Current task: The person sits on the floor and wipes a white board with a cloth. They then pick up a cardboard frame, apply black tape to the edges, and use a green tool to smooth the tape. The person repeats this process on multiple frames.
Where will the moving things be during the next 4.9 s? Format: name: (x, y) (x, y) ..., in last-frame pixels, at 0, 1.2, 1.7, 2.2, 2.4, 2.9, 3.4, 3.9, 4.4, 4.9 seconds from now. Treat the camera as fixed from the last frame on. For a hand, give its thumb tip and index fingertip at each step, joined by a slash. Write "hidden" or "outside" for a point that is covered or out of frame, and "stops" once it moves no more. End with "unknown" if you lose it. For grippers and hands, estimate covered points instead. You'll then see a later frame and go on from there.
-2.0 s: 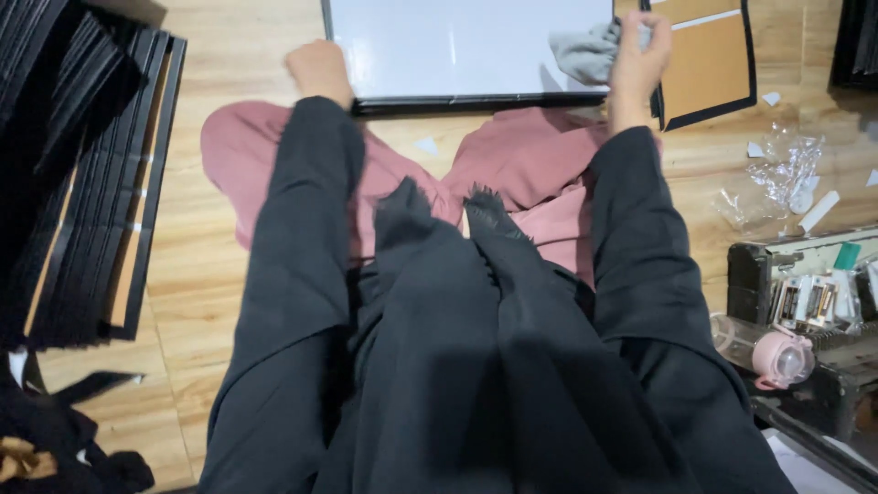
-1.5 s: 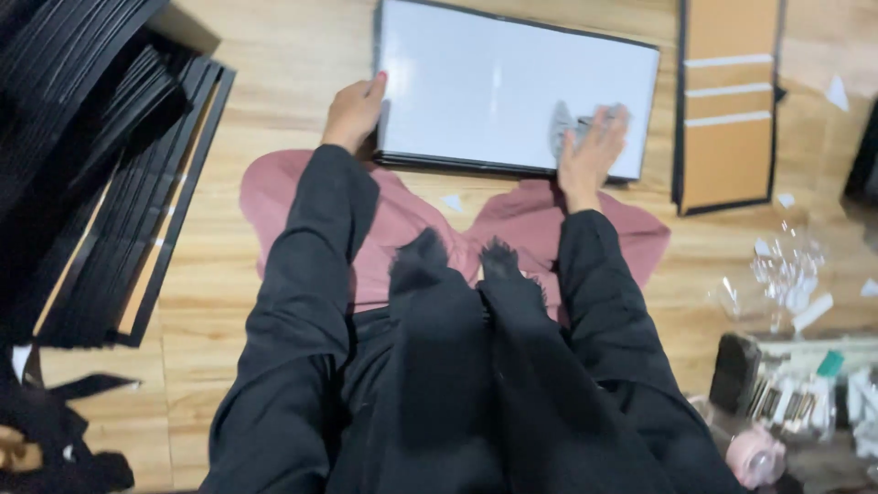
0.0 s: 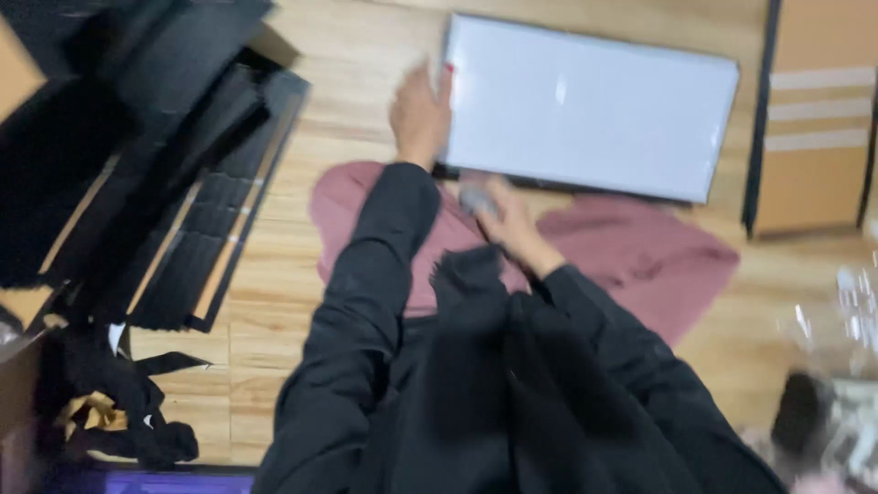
grey cloth: (475, 200) (690, 136) (710, 124) (676, 125) (627, 109) (766, 83) (616, 110) (751, 91) (726, 167) (682, 159)
left hand: (447, 72)/(424, 61) (542, 126)/(525, 80) (543, 124)/(525, 80) (545, 123)/(527, 76) (542, 124)/(528, 75) (542, 129)/(526, 80) (541, 128)/(524, 79) (544, 127)/(531, 76) (540, 134)/(525, 86) (503, 127)/(482, 75)
right hand: (476, 203)/(469, 193) (699, 145)/(729, 119) (736, 137)/(732, 136) (697, 117)/(727, 101) (607, 112)/(636, 74) (766, 75)/(767, 76) (565, 110)/(597, 68) (729, 48)/(749, 34) (723, 162)/(735, 169) (679, 150)/(701, 135)

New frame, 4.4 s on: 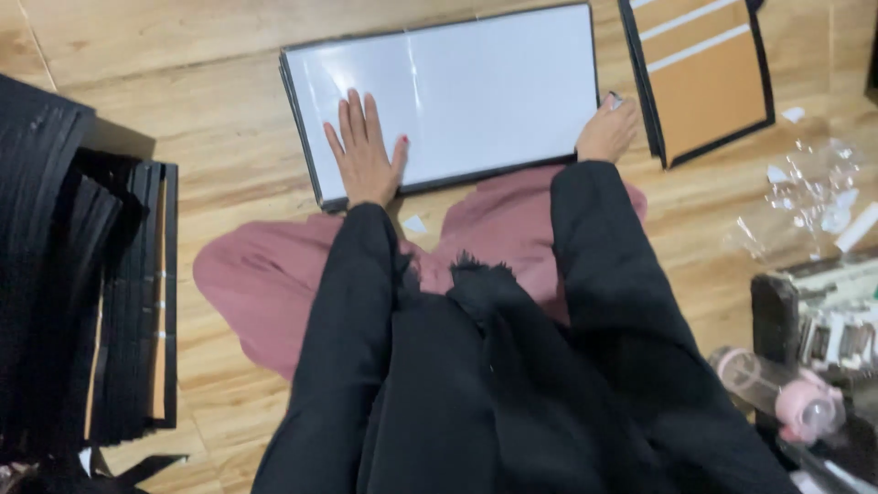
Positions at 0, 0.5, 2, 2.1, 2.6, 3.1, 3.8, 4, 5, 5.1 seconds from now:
grey cloth: (613, 100) (533, 122) (569, 104) (581, 89) (648, 164) stops
stack of white boards with black edges: (446, 104) (446, 104) (446, 104) (446, 104) (447, 88) (454, 76) (460, 89) (473, 99) (474, 90) (476, 76)
left hand: (405, 136)/(369, 96) (365, 142)/(322, 100) (371, 142)/(333, 104) (363, 143)/(320, 107) (309, 116)/(283, 111) (269, 87)/(295, 105) (311, 104)/(295, 102) (317, 127)/(279, 97) (319, 153)/(292, 125) (316, 144)/(290, 113)
right hand: (612, 96)/(627, 98) (533, 112)/(550, 90) (556, 105)/(582, 75) (577, 96)/(604, 71) (605, 70)/(600, 78) (604, 36)/(591, 74) (645, 45)/(602, 53) (685, 87)/(680, 81) (693, 92)/(684, 86) (701, 68)/(690, 57)

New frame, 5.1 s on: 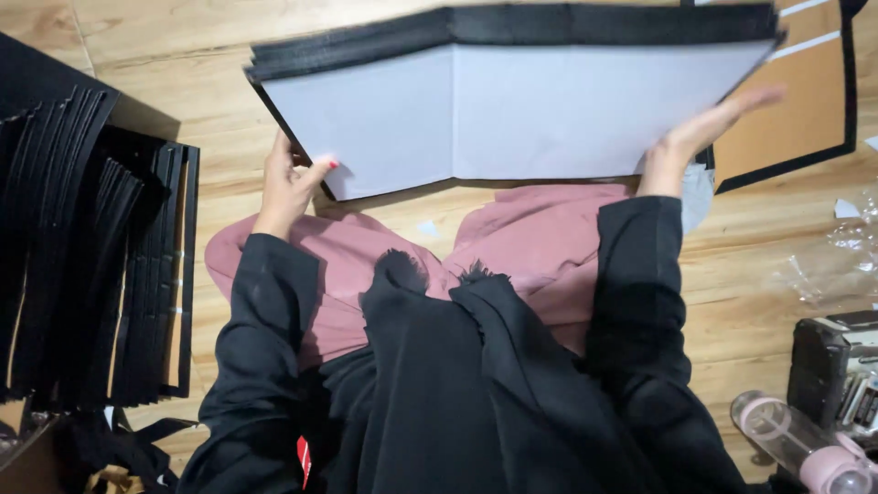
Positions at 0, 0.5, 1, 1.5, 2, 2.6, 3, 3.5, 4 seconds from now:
grey cloth: (696, 195) (696, 195) (680, 177) (507, 80) (520, 173) (488, 211) (517, 199) stops
stack of white boards with black edges: (501, 102) (449, 61) (428, 107) stops
brown cardboard frame with wide black border: hidden hidden hidden hidden hidden hidden outside (278, 219) (346, 191)
left hand: (333, 154)/(309, 120) (312, 94)/(302, 115) (410, 108)/(380, 54) (438, 118)/(411, 69) (406, 112)/(383, 69) outside (31, 306)/(30, 279) (207, 266)/(137, 252) (170, 244)/(153, 218)
right hand: (773, 100)/(764, 78) outside/(639, 4) (669, 186)/(679, 173) (492, 101)/(487, 86) (511, 187)/(502, 180) (482, 190)/(504, 174) (437, 197)/(431, 195) (408, 240)/(423, 200) (540, 160)/(551, 137)

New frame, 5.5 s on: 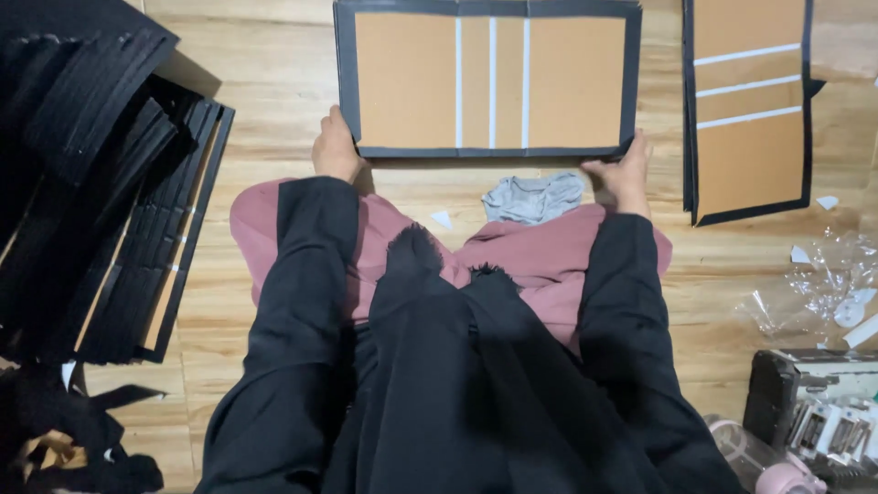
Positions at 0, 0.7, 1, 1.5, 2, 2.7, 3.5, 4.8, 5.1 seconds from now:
grey cloth: (532, 198) (532, 198) (532, 198) (511, 213) (513, 208) (532, 209) stops
brown cardboard frame with wide black border: (488, 80) (484, 74) (483, 74) (482, 107) (482, 107) (483, 85) (476, 86) (473, 94) (484, 85)
left hand: (368, 167)/(333, 111) (366, 158)/(336, 117) (365, 161)/(334, 121) (375, 176)/(353, 170) (379, 159)/(371, 159) (389, 161)/(380, 118) (384, 151)/(376, 113) (381, 138)/(324, 103) (361, 121)/(322, 115)
right hand: (588, 166)/(637, 130) (595, 150)/(623, 127) (585, 149)/(615, 132) (531, 222)/(543, 191) (531, 230)/(544, 211) (554, 175)/(567, 157) (725, 218)/(711, 205) (710, 210)/(709, 216) (691, 157)/(698, 169)

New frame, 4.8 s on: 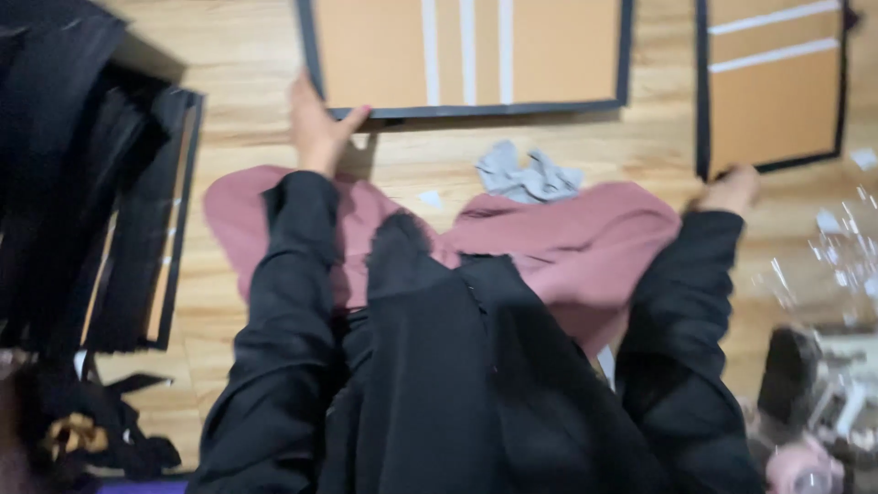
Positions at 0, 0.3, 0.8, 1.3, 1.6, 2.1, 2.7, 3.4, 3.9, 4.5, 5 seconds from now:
brown cardboard frame with wide black border: (466, 52) (470, 43) (463, 34) (291, 3) (261, 7) outside stops
brown cardboard frame with black taped edges: (774, 62) (774, 62) (774, 62) (774, 62) (774, 62) (774, 62) (809, 71) (792, 75) (789, 86) (775, 80) (672, 62)
left hand: (365, 108)/(302, 73) (344, 91)/(304, 86) (302, 89)/(316, 106) (283, 81)/(261, 111) (365, 92)/(299, 49) (390, 117)/(351, 50) (390, 114)/(360, 52) (391, 110)/(361, 48) (391, 110)/(362, 48) (385, 112)/(359, 50) (393, 111)/(368, 57)
right hand: (734, 169)/(733, 176) (714, 110)/(722, 124) (642, 71)/(631, 80) (435, 97)/(433, 104) (540, 82)/(543, 81) (741, 141)/(750, 166) (696, 83)/(730, 84) (687, 108)/(700, 103) (658, 108)/(677, 87) (669, 131)/(680, 128) (557, 98)/(553, 89)

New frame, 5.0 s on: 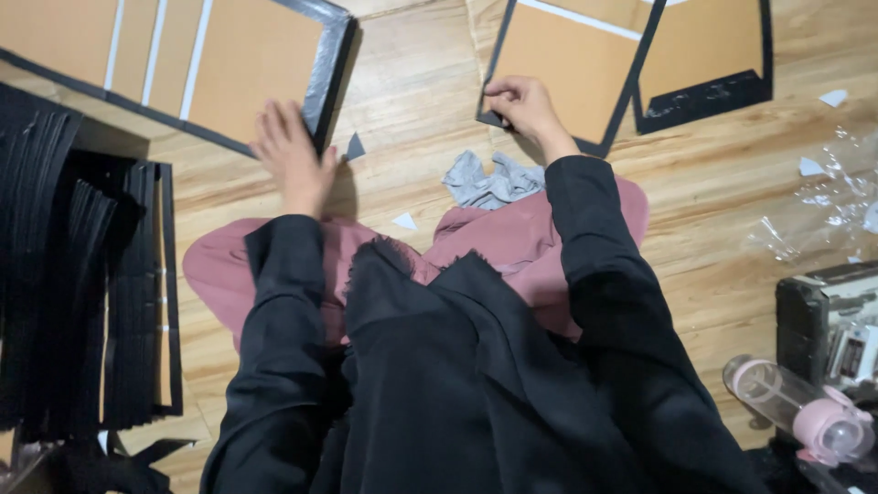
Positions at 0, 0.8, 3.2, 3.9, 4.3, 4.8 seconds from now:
brown cardboard frame with black taped edges: (576, 55) (514, 64) outside (476, 58) (473, 57) (472, 65)
left hand: (334, 147)/(297, 102) (426, 108)/(427, 112) (408, 118)/(409, 125) (409, 122)/(412, 122) (400, 120)/(400, 109) (389, 118)/(399, 106)
right hand: (494, 100)/(488, 93) (572, 92)/(584, 63) outside (439, 137)/(421, 108) (433, 142)/(413, 119) (443, 157)/(412, 127)

